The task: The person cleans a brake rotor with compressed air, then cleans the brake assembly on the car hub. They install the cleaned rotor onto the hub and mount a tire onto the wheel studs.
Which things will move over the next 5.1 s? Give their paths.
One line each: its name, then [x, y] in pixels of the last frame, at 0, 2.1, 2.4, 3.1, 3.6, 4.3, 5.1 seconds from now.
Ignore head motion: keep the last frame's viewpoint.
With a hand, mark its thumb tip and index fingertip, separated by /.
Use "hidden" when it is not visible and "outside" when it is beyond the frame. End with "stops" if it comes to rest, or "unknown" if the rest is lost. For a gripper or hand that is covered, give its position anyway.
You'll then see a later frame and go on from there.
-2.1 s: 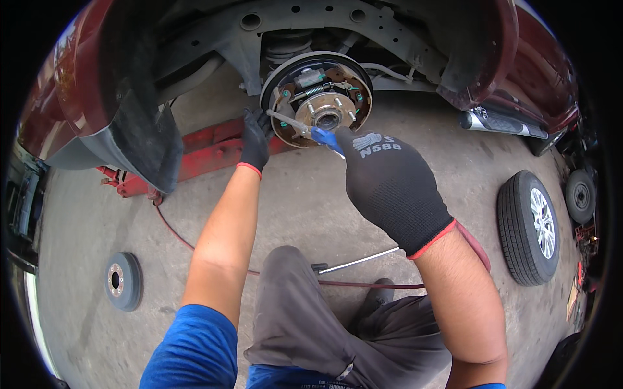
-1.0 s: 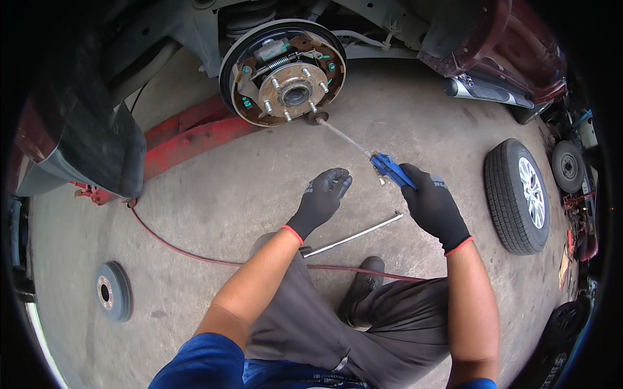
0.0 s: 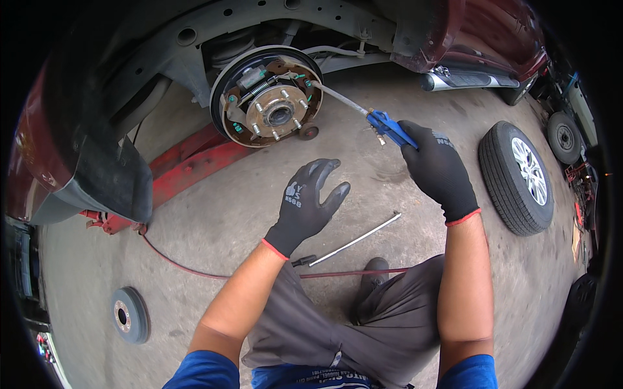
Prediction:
blue air blow gun: [383, 124] [339, 240] [292, 269] [226, 344] [222, 331] stops
red air hose: [200, 273] hidden hidden [232, 376] stops
black-handled screwdriver: [303, 261] [303, 261] [303, 261] [303, 261] [303, 261] [258, 260] [233, 273]
chrome breaker bar: [356, 240] [356, 240] [356, 240] [356, 240] [334, 271] [255, 241] [244, 264]
left hand: [345, 189]/[336, 165] [341, 262]/[333, 255] [292, 287]/[285, 285] [239, 355]/[237, 358] [239, 289]/[238, 280] [258, 267]/[261, 276] outside

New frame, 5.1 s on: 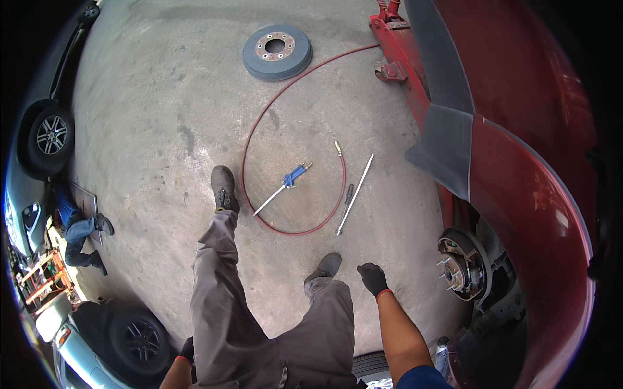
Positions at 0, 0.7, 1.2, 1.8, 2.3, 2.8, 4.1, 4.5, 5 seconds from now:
gray brake drum: [276, 52] [274, 52] [250, 83] [340, 233] [394, 269] [406, 277] [401, 257] [395, 265] [395, 261]
left hand: [204, 322]/[199, 325] [230, 121]/[230, 129] [134, 221]/[139, 226] [293, 170]/[309, 161] [393, 266]/[411, 248] [408, 267]/[428, 259] [396, 224]/[392, 225] [391, 227]/[388, 234] [388, 224]/[390, 233]
right hand: [354, 268]/[359, 270] [257, 65]/[274, 51] [261, 67]/[258, 78] [373, 245]/[359, 233] [393, 279]/[390, 259] [398, 300]/[391, 295] [415, 286]/[407, 274] [411, 296]/[405, 280] [409, 294]/[405, 279]

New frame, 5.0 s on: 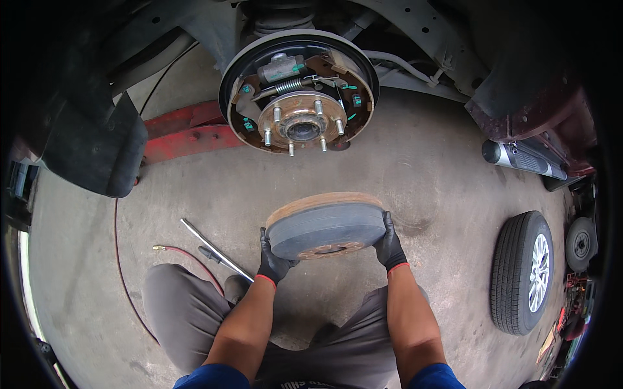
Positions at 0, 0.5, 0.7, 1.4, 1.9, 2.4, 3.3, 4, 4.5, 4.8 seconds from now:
gray brake drum: [326, 228] [309, 153] [307, 120] [304, 115] [304, 115] [304, 116] [302, 114] [303, 113] [301, 116] [297, 113]
left hand: [259, 227]/[286, 224] [206, 164]/[246, 169] [204, 127]/[244, 138] [217, 117]/[253, 127] [219, 107]/[253, 120] [218, 108]/[248, 119] [196, 128]/[222, 133] [193, 123]/[191, 114] [234, 108]/[206, 91] [239, 106]/[209, 89]
right hand: [391, 212]/[373, 212] [387, 169]/[376, 158] [388, 131]/[376, 130] [379, 111]/[374, 114] [381, 115]/[371, 120] [380, 115]/[371, 113] [376, 114]/[387, 110] [377, 116]/[388, 115] [388, 82]/[403, 68] [378, 75]/[389, 58]

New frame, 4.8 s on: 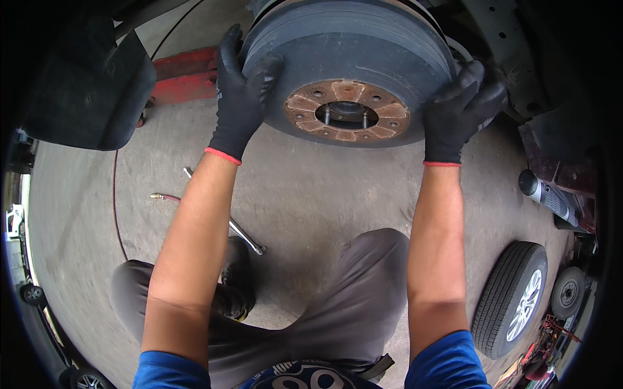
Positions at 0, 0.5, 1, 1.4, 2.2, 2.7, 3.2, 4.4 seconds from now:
left hand: [270, 55]/[235, 29] [254, 9]/outside [247, 18]/[213, 12] [216, 62]/[220, 57] [212, 78]/[230, 66] [219, 56]/[212, 47] [220, 51]/[211, 44] [222, 53]/[218, 39]
right hand: [457, 67]/[476, 55] [451, 59]/[457, 45] [450, 69]/[467, 64] [466, 83]/[476, 72] [477, 92]/[498, 86] [462, 77]/[479, 60] [479, 106]/[487, 86] [476, 98]/[476, 84]

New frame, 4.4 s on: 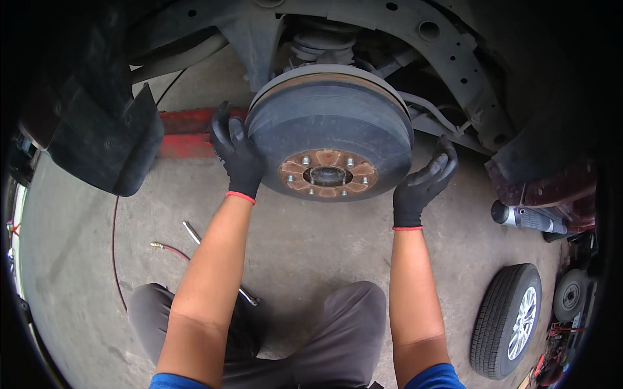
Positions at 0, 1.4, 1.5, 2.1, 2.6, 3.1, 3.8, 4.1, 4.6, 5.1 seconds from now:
black-handled screwdriver: hidden hidden hidden hidden hidden hidden [203, 263] [203, 263] [211, 296] hidden
chrome breaker bar: [195, 235] [195, 235] [195, 235] [195, 235] [195, 235] [195, 235] [195, 235] [214, 267] [196, 283] [208, 287]
left hand: [228, 119]/[224, 104] [206, 145]/[205, 127] [179, 191]/[180, 166] [210, 144]/[198, 124] [230, 125]/[218, 109] [241, 123]/[225, 107] [246, 262]/[245, 256] [223, 280]/[227, 273] [207, 281]/[206, 277] [242, 328]/[224, 308]
right hand: [435, 146]/[437, 132] [451, 192]/[453, 164] [445, 181]/[452, 157] [426, 151]/[437, 137] [415, 139]/[434, 126] [409, 135]/[432, 119] [441, 148]/[452, 136] [405, 265]/[414, 255] [369, 361]/[373, 361] outside

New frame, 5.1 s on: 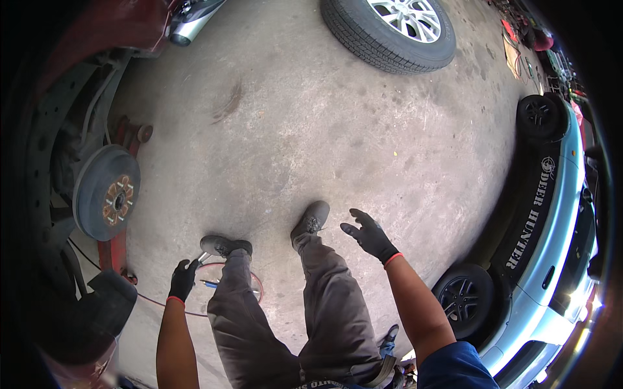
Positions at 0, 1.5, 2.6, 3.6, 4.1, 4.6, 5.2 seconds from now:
tire on silver alloy wheel: [391, 24] [390, 19] [421, 8] outside [443, 2] outside [277, 73]
left hand: [196, 261]/[190, 262] [426, 76]/[425, 87] [408, 30]/[404, 32] outside outside outside [384, 122]/[340, 136]
right hand: [343, 228]/[353, 211] [405, 16]/[407, 18] outside [501, 4]/[489, 1] [490, 23]/[490, 10] outside [292, 2]/outside

